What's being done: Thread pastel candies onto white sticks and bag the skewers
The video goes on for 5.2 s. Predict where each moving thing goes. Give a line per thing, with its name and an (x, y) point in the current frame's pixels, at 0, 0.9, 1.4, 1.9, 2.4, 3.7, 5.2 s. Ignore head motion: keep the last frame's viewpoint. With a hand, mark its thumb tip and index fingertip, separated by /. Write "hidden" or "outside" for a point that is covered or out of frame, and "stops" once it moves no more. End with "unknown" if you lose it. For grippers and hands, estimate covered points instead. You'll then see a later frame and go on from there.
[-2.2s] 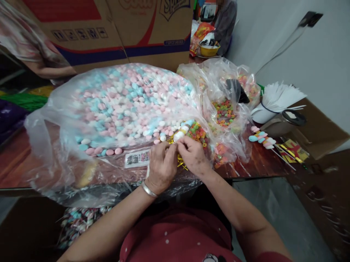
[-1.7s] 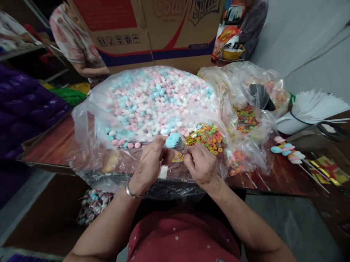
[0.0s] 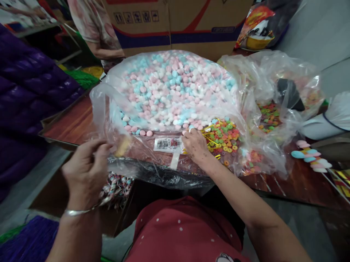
clear printed candy bag: (171, 144) (194, 156) (204, 164) (207, 169) (204, 169) (224, 176) (229, 188)
pastel candy skewer on white stick: (313, 161) (313, 161) (313, 161) (313, 161) (312, 168) (232, 155) (236, 170)
right hand: (183, 141)/(183, 144) (205, 153)/(202, 159) (218, 163)/(212, 165) (288, 170)/(281, 164) (328, 186)/(319, 186) (287, 170)/(275, 165) (279, 159)/(274, 162)

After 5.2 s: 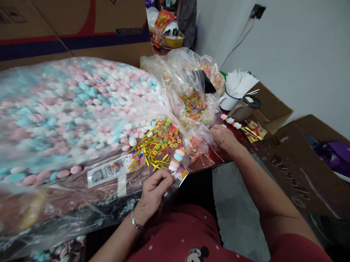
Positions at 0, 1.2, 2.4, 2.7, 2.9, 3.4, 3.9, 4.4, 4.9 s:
clear printed candy bag: (176, 180) (175, 186) (174, 183) (176, 183) (181, 180) (173, 179) (175, 179) (173, 178) (171, 186)
pastel candy skewer on white stick: (177, 161) (175, 169) (173, 165) (176, 164) (180, 164) (168, 163) (170, 162) (166, 162) (159, 177)
blue oval candy: (224, 127) (224, 127) (226, 128) (226, 128) (201, 143) (184, 147) (182, 151) (175, 154) (169, 161)
orange ring candy: hidden (184, 161) (182, 158) (186, 157) (190, 156) (180, 154) hidden hidden hidden
left hand: (172, 178)/(170, 186) (169, 183)/(168, 191) (168, 183)/(168, 189) (170, 182)/(171, 189) (172, 181)/(174, 188) (166, 180)/(168, 186) (168, 180)/(169, 188) (166, 180)/(168, 187) (164, 188)/(165, 196)
right hand: (213, 132)/(211, 136) (187, 160)/(181, 160) (225, 128)/(221, 129) (225, 129)/(223, 126) (204, 142)/(203, 137) (186, 147)/(186, 140) (184, 152)/(180, 145) (180, 160)/(171, 150) (173, 169)/(164, 155)

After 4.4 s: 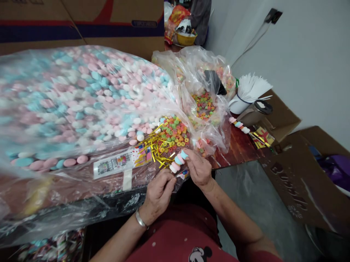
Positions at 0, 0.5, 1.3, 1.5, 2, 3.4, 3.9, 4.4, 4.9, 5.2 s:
clear printed candy bag: (180, 178) (179, 186) (167, 208) (162, 208) (156, 199) (157, 205) (162, 205) (160, 209) stops
pastel candy skewer on white stick: (178, 162) (174, 169) (161, 184) (190, 163) (182, 188) (176, 198) (182, 196) (180, 196) (179, 194) (176, 196)
blue oval candy: (184, 154) (179, 168) (160, 189) (193, 167) (162, 214) (161, 231) (171, 229) (168, 228) (167, 221) (164, 225)
left hand: (174, 180)/(175, 187) (172, 187)/(172, 195) (162, 207)/(162, 215) (157, 202)/(158, 208) (150, 202)/(151, 201) (154, 205)/(155, 204) (156, 208)/(157, 207) (154, 214)/(156, 210) (151, 212)/(152, 212) (155, 211)/(156, 210)
right hand: (188, 161)/(181, 149) (183, 169)/(175, 154) (164, 186)/(163, 165) (188, 162)/(185, 154) (181, 194)/(171, 185) (183, 194)/(170, 194) (190, 187)/(176, 195) (185, 193)/(176, 196) (183, 192)/(176, 195) (180, 196)/(173, 198)

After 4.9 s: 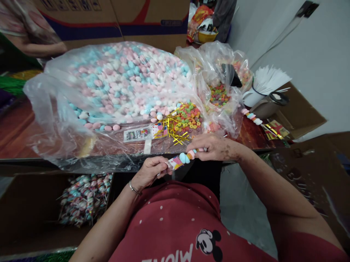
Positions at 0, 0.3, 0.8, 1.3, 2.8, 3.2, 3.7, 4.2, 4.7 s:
clear printed candy bag: (172, 166) (172, 167) (171, 167) (170, 167) (169, 173) (170, 170) (172, 153) (164, 124) (151, 129)
pastel candy skewer on white stick: (190, 155) (189, 156) (187, 157) (187, 158) (177, 168) (182, 165) (179, 156) (181, 146) (168, 154)
blue oval candy: (183, 158) (181, 159) (180, 160) (180, 160) hidden hidden hidden (174, 136) hidden
left hand: (167, 165)/(167, 170) (170, 167)/(170, 170) (168, 168)/(170, 172) (167, 167)/(169, 174) (180, 176)/(180, 171) (178, 176)/(179, 166) (173, 158)/(180, 143) (158, 151)/(147, 137) (161, 127)/(161, 128)
right hand: (194, 154)/(188, 157) (191, 155)/(185, 158) (192, 154)/(186, 159) (192, 156)/(186, 158) (181, 172)/(178, 165) (194, 160)/(198, 163) (187, 158)/(189, 164) (186, 157)/(185, 162) (177, 164)/(173, 168)

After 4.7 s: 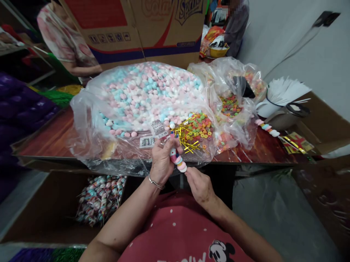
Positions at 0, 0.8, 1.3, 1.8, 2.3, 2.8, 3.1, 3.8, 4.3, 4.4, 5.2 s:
clear printed candy bag: (165, 138) (170, 139) (173, 142) (173, 143) (168, 136) (171, 135) (173, 141) (172, 141) (169, 137) (168, 138) (175, 142)
pastel candy skewer on white stick: (179, 162) (185, 159) (184, 158) (183, 158) (185, 157) (184, 155) (185, 157) (182, 158) (182, 158) (182, 157) (178, 164)
left hand: (175, 137)/(174, 138) (178, 140)/(178, 139) (172, 136)/(177, 135) (172, 133)/(173, 136) (182, 140)/(182, 140) (175, 133)/(174, 131) (177, 133)/(176, 135) (170, 138)/(177, 137) (173, 137)/(179, 139) (172, 137)/(178, 139) (174, 147)/(182, 153)
right hand: (188, 173)/(183, 177) (192, 171)/(187, 174) (189, 169)/(187, 175) (189, 169)/(186, 174) (188, 168)/(187, 172) (190, 165)/(187, 171) (192, 167)/(189, 168) (187, 168)/(186, 173) (188, 168)/(187, 172) (188, 167)/(187, 172) (178, 178)/(177, 185)

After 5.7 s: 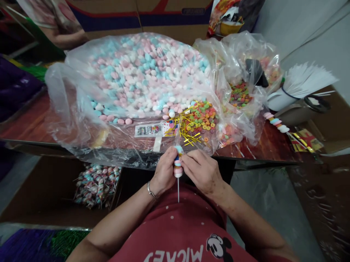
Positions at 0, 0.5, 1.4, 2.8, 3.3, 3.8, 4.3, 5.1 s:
clear printed candy bag: (178, 137) (180, 135) (178, 133) (175, 137) (176, 143) (157, 134) stops
pastel candy skewer on white stick: (178, 165) (179, 165) (178, 162) (177, 162) (170, 166) (173, 156) (174, 153) (174, 152)
blue oval candy: (178, 150) (180, 149) (178, 146) (176, 149) (172, 152) (164, 144) hidden hidden
left hand: (177, 149)/(177, 156) (181, 148)/(180, 156) (177, 145)/(182, 154) (184, 160)/(182, 157) (173, 160)/(174, 155) (163, 143)/(169, 142) (169, 130)/(167, 133) (167, 126)/(164, 124)
right hand: (185, 162)/(181, 161) (181, 158)/(185, 164) (180, 152)/(183, 157) (180, 154)/(182, 159) (175, 166)/(177, 169) (183, 173)/(180, 178) (183, 169)/(180, 175) (182, 165)/(180, 172)

